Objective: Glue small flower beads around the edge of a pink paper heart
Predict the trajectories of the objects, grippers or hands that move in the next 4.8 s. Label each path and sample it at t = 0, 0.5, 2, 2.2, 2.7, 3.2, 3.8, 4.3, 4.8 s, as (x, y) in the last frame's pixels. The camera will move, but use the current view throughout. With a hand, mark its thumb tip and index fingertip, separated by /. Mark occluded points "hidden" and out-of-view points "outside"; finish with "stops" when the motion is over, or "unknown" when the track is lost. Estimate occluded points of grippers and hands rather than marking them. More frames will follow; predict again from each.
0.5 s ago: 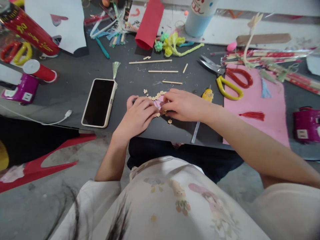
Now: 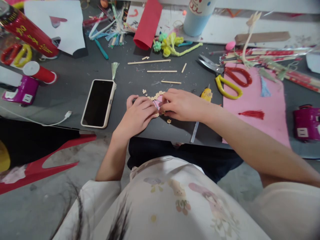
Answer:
left hand: (157, 114)/(158, 114) (157, 114)/(157, 113) (149, 100)/(148, 97) (149, 99)/(149, 98) (149, 99)/(148, 98) (156, 116)/(158, 112) stops
right hand: (164, 113)/(163, 113) (164, 113)/(163, 113) (157, 100)/(156, 99) (156, 99)/(156, 99) (156, 99)/(156, 99) (161, 114)/(163, 112) stops

